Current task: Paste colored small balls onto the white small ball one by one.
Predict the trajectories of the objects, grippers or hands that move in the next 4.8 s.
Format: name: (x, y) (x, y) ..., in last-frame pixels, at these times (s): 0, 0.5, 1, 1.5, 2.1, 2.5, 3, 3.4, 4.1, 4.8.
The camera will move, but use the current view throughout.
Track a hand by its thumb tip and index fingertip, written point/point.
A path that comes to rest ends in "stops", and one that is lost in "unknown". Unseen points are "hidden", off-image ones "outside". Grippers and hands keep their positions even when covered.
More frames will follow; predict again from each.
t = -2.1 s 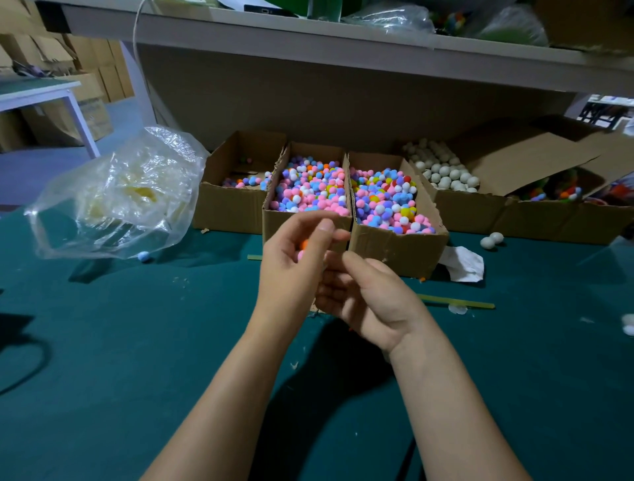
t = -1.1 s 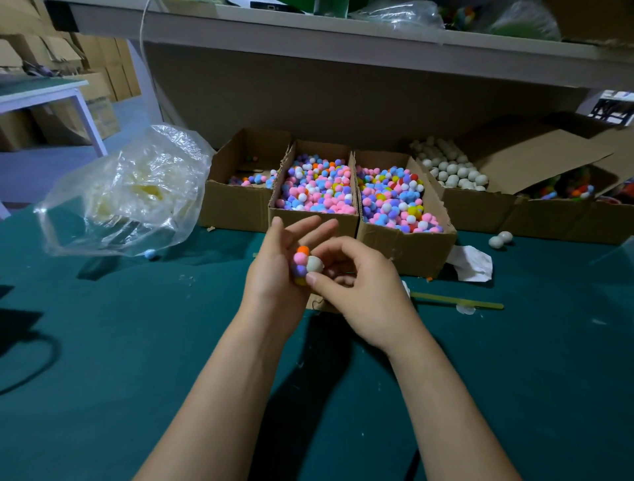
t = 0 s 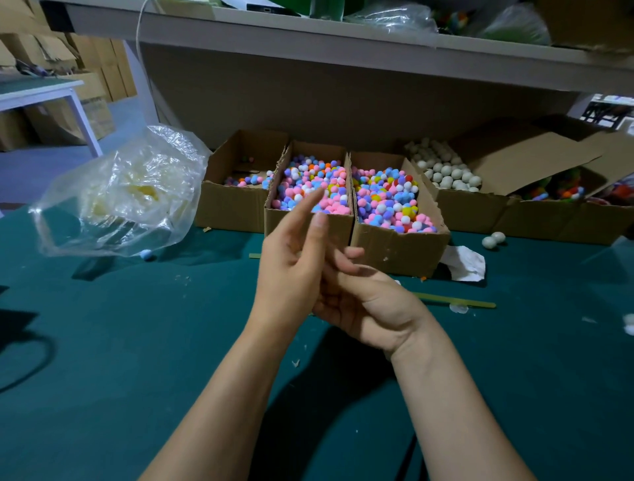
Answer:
white ball with colored pom-poms: hidden (314, 251) (293, 251) (304, 255) (317, 255) (323, 253) (303, 252) (306, 254) (276, 254) (295, 253)
left hand: (325, 212)/(333, 185) (357, 231)/(341, 199) (312, 211)/(319, 200) (332, 218)/(336, 200) (353, 228)/(356, 220) (371, 241)/(360, 205) (326, 219)/(328, 190) (288, 201)/(331, 214) (279, 213)/(281, 195) (321, 211)/(309, 184)
right hand: (321, 266)/(308, 265) (319, 259)/(302, 250) (309, 257)/(292, 245) (323, 263)/(303, 261) (330, 255)/(304, 254) (333, 247)/(313, 253) (320, 248)/(305, 250) (308, 257)/(303, 252) (298, 258)/(291, 242) (310, 258)/(294, 256)

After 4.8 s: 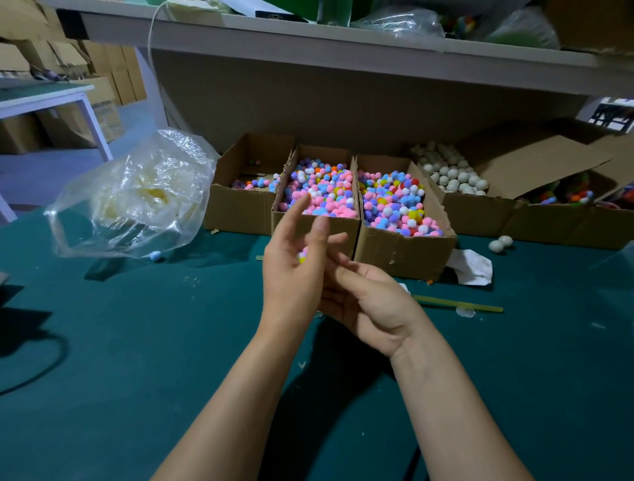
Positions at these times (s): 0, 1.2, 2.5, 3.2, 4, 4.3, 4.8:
white ball with colored pom-poms: (302, 256) (321, 254) (333, 254) (385, 222) (356, 223) (344, 233) (308, 233)
left hand: (329, 215)/(317, 188) (355, 229)/(339, 202) (366, 238)/(361, 221) (241, 211)/(310, 198) (351, 240)/(363, 239) (348, 235)/(363, 237) (297, 221)/(328, 222)
right hand: (317, 260)/(302, 258) (334, 259)/(311, 250) (345, 255)/(320, 248) (396, 224)/(380, 216) (362, 226)/(366, 225) (346, 238)/(349, 232) (348, 241)/(352, 240)

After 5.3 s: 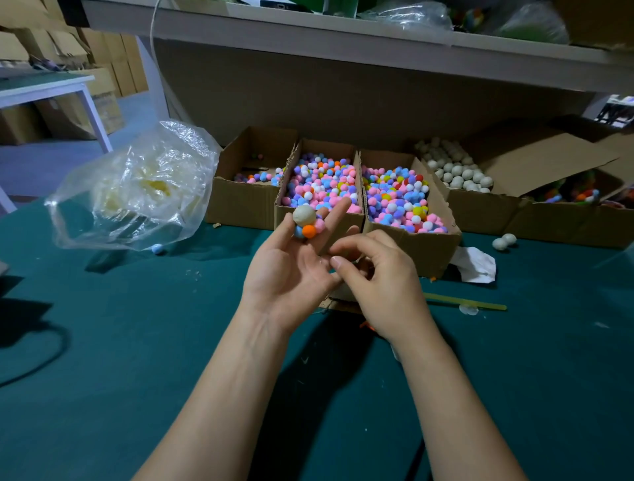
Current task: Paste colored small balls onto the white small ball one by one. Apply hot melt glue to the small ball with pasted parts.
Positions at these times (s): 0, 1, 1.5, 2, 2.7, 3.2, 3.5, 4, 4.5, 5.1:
white ball with colored pom-poms: (307, 221) (310, 220) (304, 219) (280, 216) (272, 253) (284, 244) (310, 242) (352, 251) (343, 239) (303, 219)
white hot glue gun: (347, 293) (347, 293) (347, 293) (347, 293) (387, 291) (426, 214) (401, 212) (403, 226) (418, 224) (388, 242)
left hand: (299, 212)/(334, 204) (301, 212)/(332, 202) (294, 212)/(327, 197) (269, 207)/(302, 203) (265, 246)/(289, 248) (274, 232)/(293, 239) (308, 227)/(320, 230) (355, 238)/(364, 239) (338, 236)/(340, 227) (306, 221)/(300, 217)
right hand: (333, 255)/(326, 249) (325, 247)/(326, 264) (341, 248)/(330, 262) (381, 249)/(366, 243) (383, 307)/(408, 321) (411, 236)/(392, 227) (362, 234)/(368, 225) (362, 239)/(383, 227) (380, 236)/(388, 233) (364, 252)/(355, 253)

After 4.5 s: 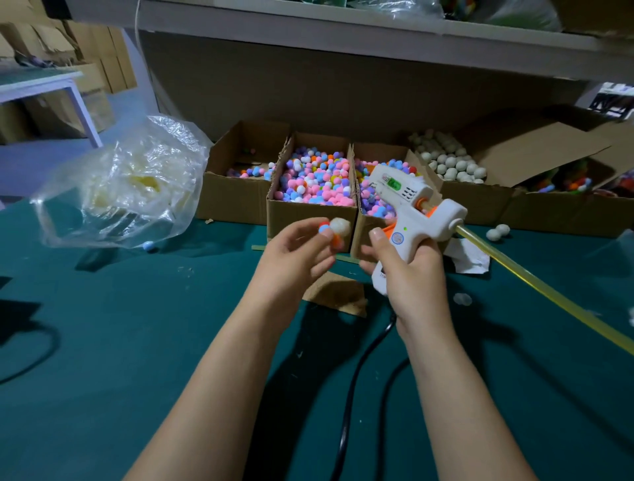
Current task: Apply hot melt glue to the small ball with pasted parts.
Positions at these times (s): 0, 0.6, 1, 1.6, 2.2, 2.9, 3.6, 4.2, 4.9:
white ball with colored pom-poms: (336, 232) (295, 213) (292, 214) stops
white hot glue gun: (410, 215) (380, 234) stops
left hand: (331, 229)/(332, 220) (298, 214)/(292, 211) (294, 215)/(285, 210) (294, 214)/(286, 211) (289, 212)/(283, 210) (297, 217)/(288, 211) (292, 216)/(289, 213) (296, 218)/(292, 213) (293, 219)/(296, 216)
right hand: (373, 229)/(381, 225) (356, 244)/(347, 246) (352, 247)/(345, 261) (352, 245)/(347, 258) (355, 241)/(349, 264) (354, 241)/(350, 260) (355, 241)/(351, 259) (357, 239)/(351, 255) (358, 238)/(354, 253)

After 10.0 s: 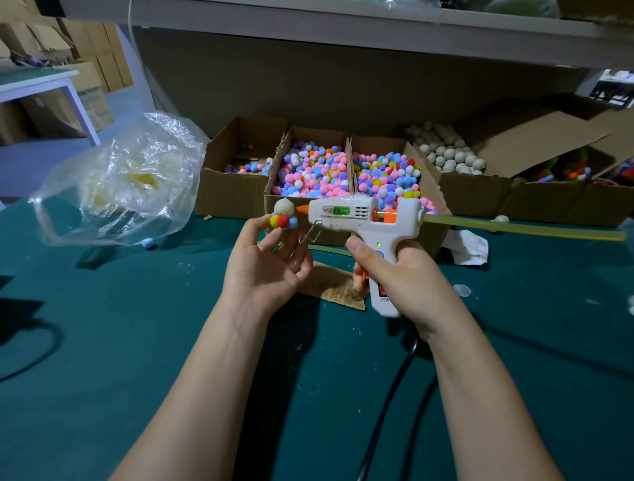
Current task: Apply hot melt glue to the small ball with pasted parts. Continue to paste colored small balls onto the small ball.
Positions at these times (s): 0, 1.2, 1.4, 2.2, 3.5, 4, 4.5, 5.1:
white ball with colored pom-poms: (284, 213) (353, 238) (354, 241) (348, 234) (333, 225) (334, 226) (334, 233) (313, 205)
white hot glue gun: (376, 230) (380, 288) stops
purple pom-pom: hidden hidden hidden hidden (391, 186) (350, 223) (348, 231) (310, 192)
left hand: (283, 216)/(300, 219) (340, 234)/(352, 231) (348, 234)/(359, 234) (362, 243)/(364, 225) (336, 232)/(341, 222) (338, 231)/(343, 217) (339, 237)/(344, 228) (304, 204)/(316, 197)
right hand: (349, 235)/(350, 249) (367, 230)/(373, 238) (364, 234)/(380, 239) (363, 230)/(378, 242) (392, 181)/(393, 171) (351, 219)/(355, 217) (351, 224)/(350, 223) (390, 192)/(393, 188)

